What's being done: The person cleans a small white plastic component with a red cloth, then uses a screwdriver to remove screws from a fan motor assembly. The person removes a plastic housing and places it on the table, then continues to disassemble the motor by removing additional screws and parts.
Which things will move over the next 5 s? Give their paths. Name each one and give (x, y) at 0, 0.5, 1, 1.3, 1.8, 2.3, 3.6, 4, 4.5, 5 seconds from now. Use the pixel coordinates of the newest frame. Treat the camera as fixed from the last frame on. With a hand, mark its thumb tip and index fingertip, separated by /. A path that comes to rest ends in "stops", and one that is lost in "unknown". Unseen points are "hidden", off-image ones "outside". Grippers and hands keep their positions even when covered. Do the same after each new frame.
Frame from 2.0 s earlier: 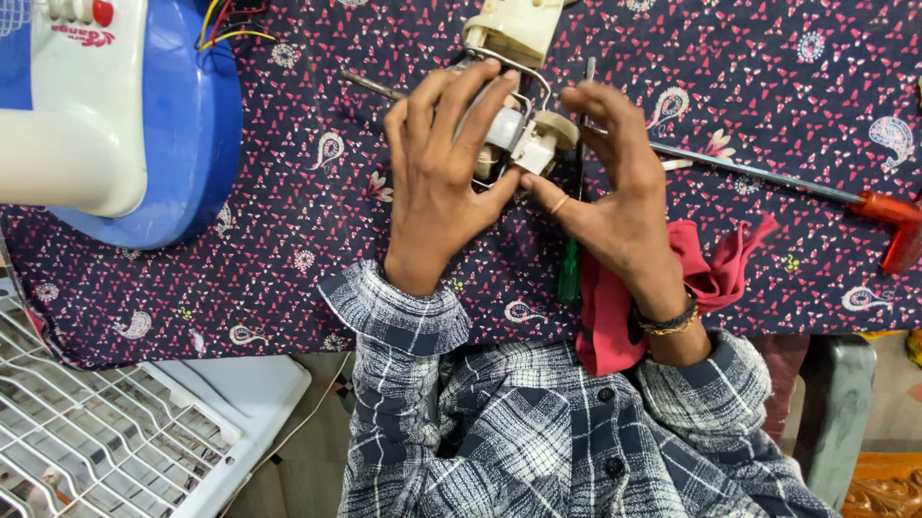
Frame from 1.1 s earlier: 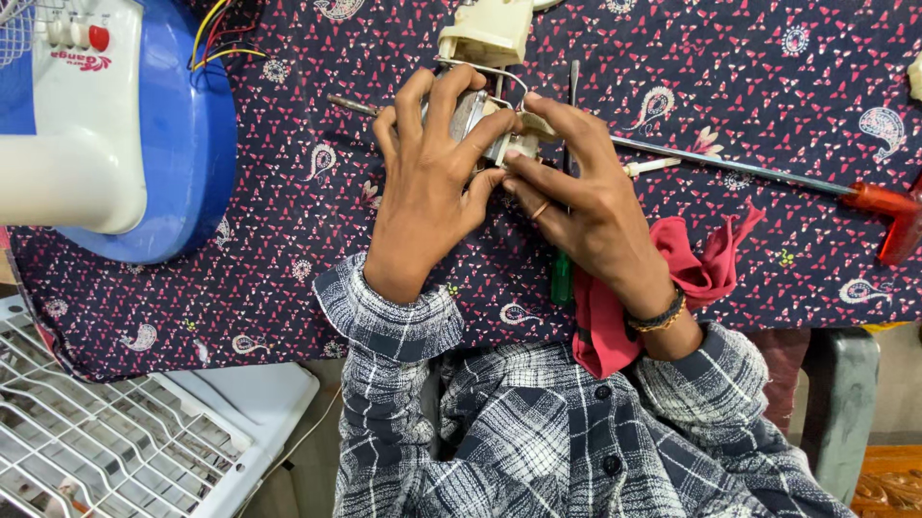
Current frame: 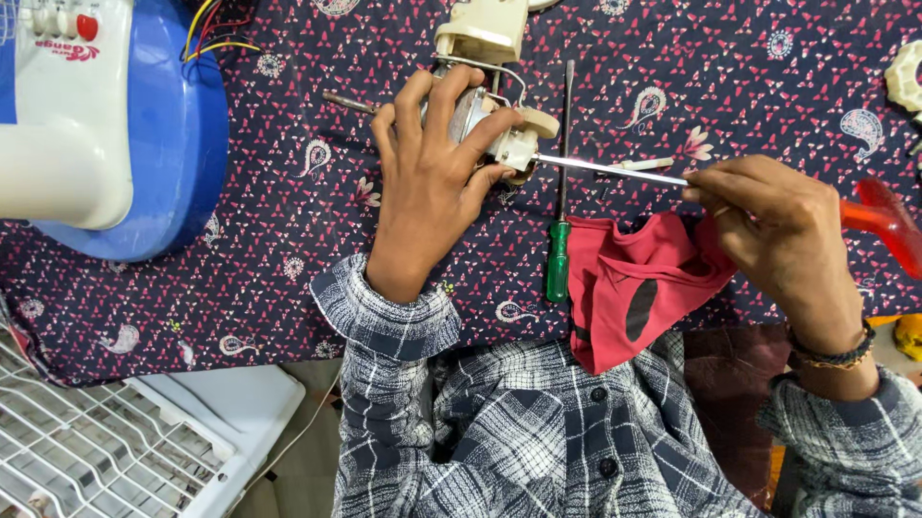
long steel screwdriver shaft: (677, 180) (674, 186) (672, 191) (670, 194) (659, 197) (654, 196) (685, 206) (694, 204) (658, 217) (670, 213)
red T-shaped screwdriver handle: (882, 223) (841, 198) (729, 133) stops
left hand: (508, 169)/(517, 116) (508, 166)/(512, 120) (501, 172)/(510, 123) (504, 174)/(507, 121) (504, 171)/(511, 119) (508, 173)/(512, 118) (636, 200)/(649, 186) (645, 206)/(659, 193) (655, 212)/(658, 204) (656, 215)/(660, 200)
right hand: (711, 193)/(694, 173) (827, 134)/(823, 127) (884, 134)/(876, 112) (724, 204)/(719, 188) (695, 217)/(688, 196) (692, 220)/(688, 191) (723, 229)/(719, 202) (750, 239)/(711, 200) (719, 251)/(691, 213) (717, 231)/(726, 212)

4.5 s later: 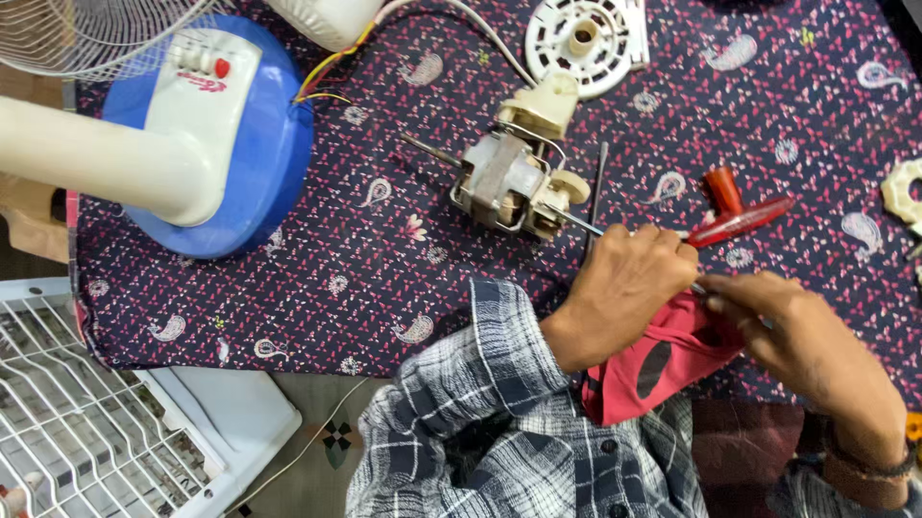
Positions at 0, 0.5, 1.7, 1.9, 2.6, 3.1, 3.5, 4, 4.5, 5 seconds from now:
long steel screwdriver shaft: (670, 270) (687, 269) (777, 300) outside outside outside outside outside outside (867, 319)
left hand: (667, 269)/(671, 263) (668, 272)/(672, 260) (583, 221)/(592, 188) (618, 233)/(629, 207) (616, 271)/(625, 248) (613, 274)/(624, 251) (590, 261)/(599, 242) (591, 265)/(603, 246) (683, 281)/(704, 261) (859, 99)/(889, 83)
right hand: (725, 313)/(700, 277) (724, 297)/(733, 281) (826, 364)/(830, 346) outside outside outside outside outside outside (857, 372)/(866, 371)

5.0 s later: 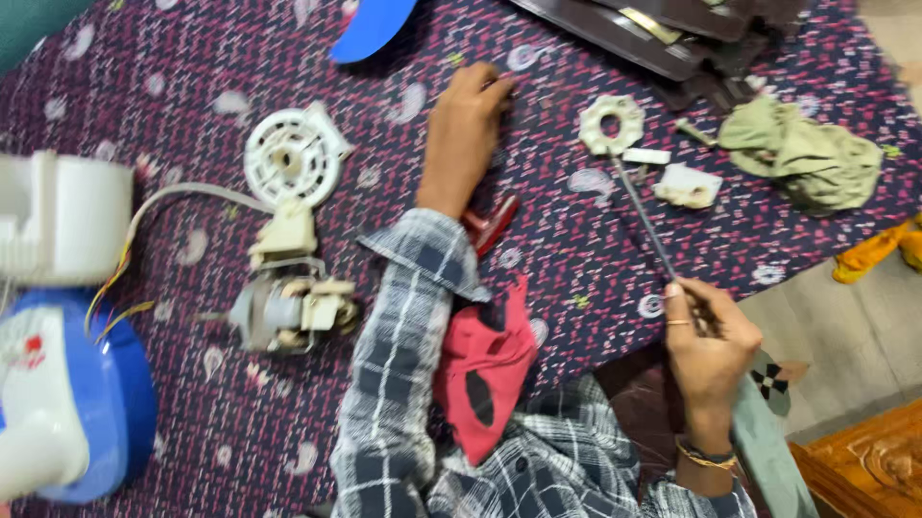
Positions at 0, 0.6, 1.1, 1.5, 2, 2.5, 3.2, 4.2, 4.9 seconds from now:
metal fan motor with cream bracket: (274, 314) (274, 314) (274, 314) (274, 314) (274, 314) (274, 314) (293, 314) (285, 320) (285, 320)
cream plastic gearbox housing: (329, 307) (329, 307) (329, 307) (329, 307) (329, 307) (329, 307) (333, 311) (292, 328) (292, 328)
long steel screwdriver shaft: (653, 236) (681, 212) (690, 212) (681, 211) (695, 204) (596, 264) (439, 316) (451, 294) (444, 289)
red cloth with black patch: (484, 367) (484, 367) (484, 367) (484, 367) (484, 367) (507, 378) (455, 377) (441, 384) (443, 398)
small metal screw: (556, 108) (637, 77) (595, 9) hidden hidden hidden hidden hidden hidden
left hand: (502, 98)/(508, 78) (609, 113)/(610, 94) (555, 60)/(561, 35) (556, 75)/(555, 66) (603, 99)/(609, 83) (477, 300)/(477, 285) (342, 328)/(279, 299) (405, 354)/(400, 332) (410, 286)/(404, 259)
right hand: (673, 285)/(681, 278) (699, 269)/(693, 264) (706, 265)/(697, 262) (703, 269)/(690, 268) (713, 265)/(699, 267) (642, 297)/(643, 281) (486, 322)/(484, 310) (496, 303)/(496, 295) (507, 286)/(504, 278)

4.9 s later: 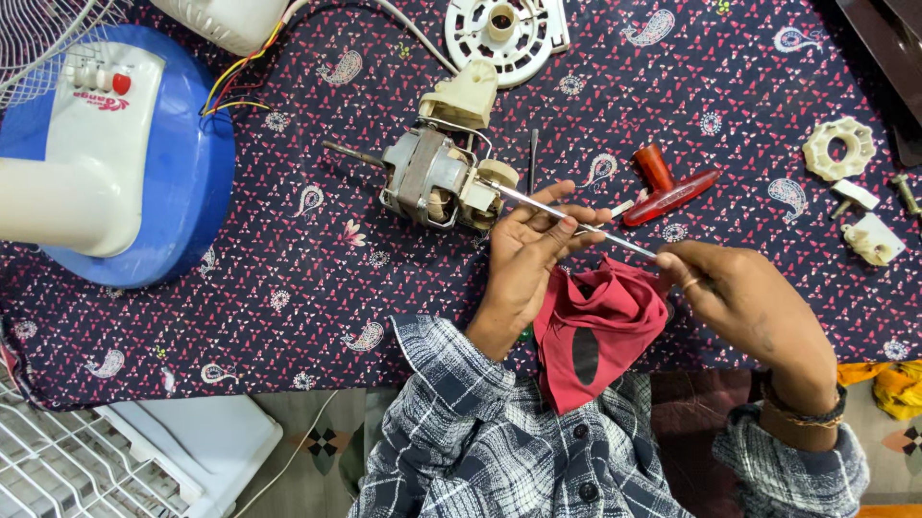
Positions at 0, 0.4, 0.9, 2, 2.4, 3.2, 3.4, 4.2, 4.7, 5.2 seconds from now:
cream plastic gearbox housing: (486, 193) (486, 193) (486, 193) (501, 210) (508, 203) (509, 208) (509, 208) (509, 208) (484, 213) (496, 213)
long steel screwdriver shaft: (608, 236) (615, 234) (632, 232) (656, 199) stops
left hand: (570, 215)/(572, 186) (583, 220)/(585, 214) (588, 234)/(599, 203) (539, 277)/(510, 224) (545, 272)/(503, 221) (508, 278)/(493, 246) (485, 284)/(480, 263) (439, 228)/(426, 202) (451, 196)/(433, 144) (455, 206)/(431, 153)
right hand: (665, 265)/(658, 256) (656, 267)/(670, 257) (679, 265)/(675, 255) (505, 196)/(497, 177) (521, 214)/(515, 196) (525, 243)/(527, 227) (596, 200)/(612, 188) (649, 236)/(670, 195) (491, 237)/(486, 178) (508, 224)/(506, 181)

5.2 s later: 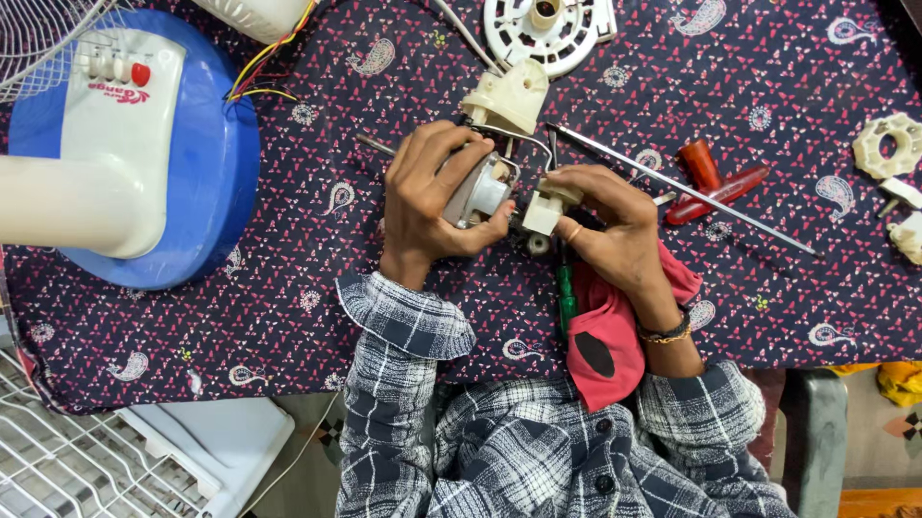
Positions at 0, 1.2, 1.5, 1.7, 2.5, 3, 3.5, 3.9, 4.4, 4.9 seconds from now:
metal fan motor with cream bracket: (470, 184) (472, 176) (474, 177) (476, 184) (474, 211) stops
cream plastic gearbox housing: (547, 209) (526, 201) (543, 199) (554, 203) (437, 161) (363, 161) (401, 198) (425, 188) (463, 200) (446, 187)
long steel screwdriver shaft: (683, 189) (683, 189) (683, 189) (683, 189) (683, 189) (683, 189) (683, 189) (683, 189) (696, 173) (631, 273)
left hand: (505, 201)/(485, 144) (497, 164)/(479, 126) (492, 173)/(482, 130) (487, 173)/(486, 136) (476, 183)/(406, 105) (357, 185)/(339, 70) (389, 232)/(420, 138) (455, 227)/(427, 155) (496, 236)/(468, 173) (467, 229)/(454, 153)
right hand: (554, 220)/(554, 176) (501, 239)/(514, 162) (521, 229)/(533, 172) (534, 237)/(535, 188) (488, 173)/(476, 86) (555, 217)/(545, 194) (536, 237)/(523, 221) (661, 195)/(669, 169) (760, 218)/(767, 208) (691, 335)/(685, 310)

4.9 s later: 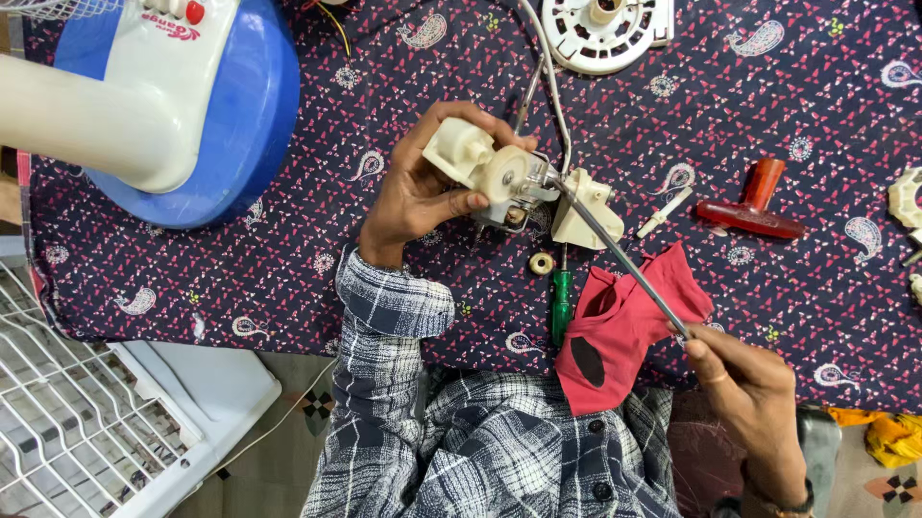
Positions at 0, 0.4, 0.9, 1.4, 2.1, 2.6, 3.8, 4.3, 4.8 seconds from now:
cream plastic gearbox housing: (478, 160) (483, 165) (523, 182) (532, 173) (509, 168) (514, 186) (520, 137) (523, 124) hidden
long steel screwdriver shaft: (643, 283) (652, 301) (685, 295) (706, 288) (685, 287) (713, 265) (753, 184) (791, 152) (750, 180)
left hand: (491, 208)/(489, 129) (502, 205)/(494, 138) (534, 218)/(539, 152) (556, 220)/(551, 137) (528, 211)/(535, 138) (531, 220)/(545, 158) (556, 156)/(543, 106) (555, 144)/(547, 96) (620, 225)/(624, 209)
right hand: (695, 352)/(692, 326) (708, 358)/(702, 337) (740, 359)/(725, 342) (755, 350)/(745, 333) (760, 351)/(758, 331) (802, 314)/(797, 311) (724, 189)/(784, 204) (712, 170)/(747, 145) (659, 232)/(660, 209)

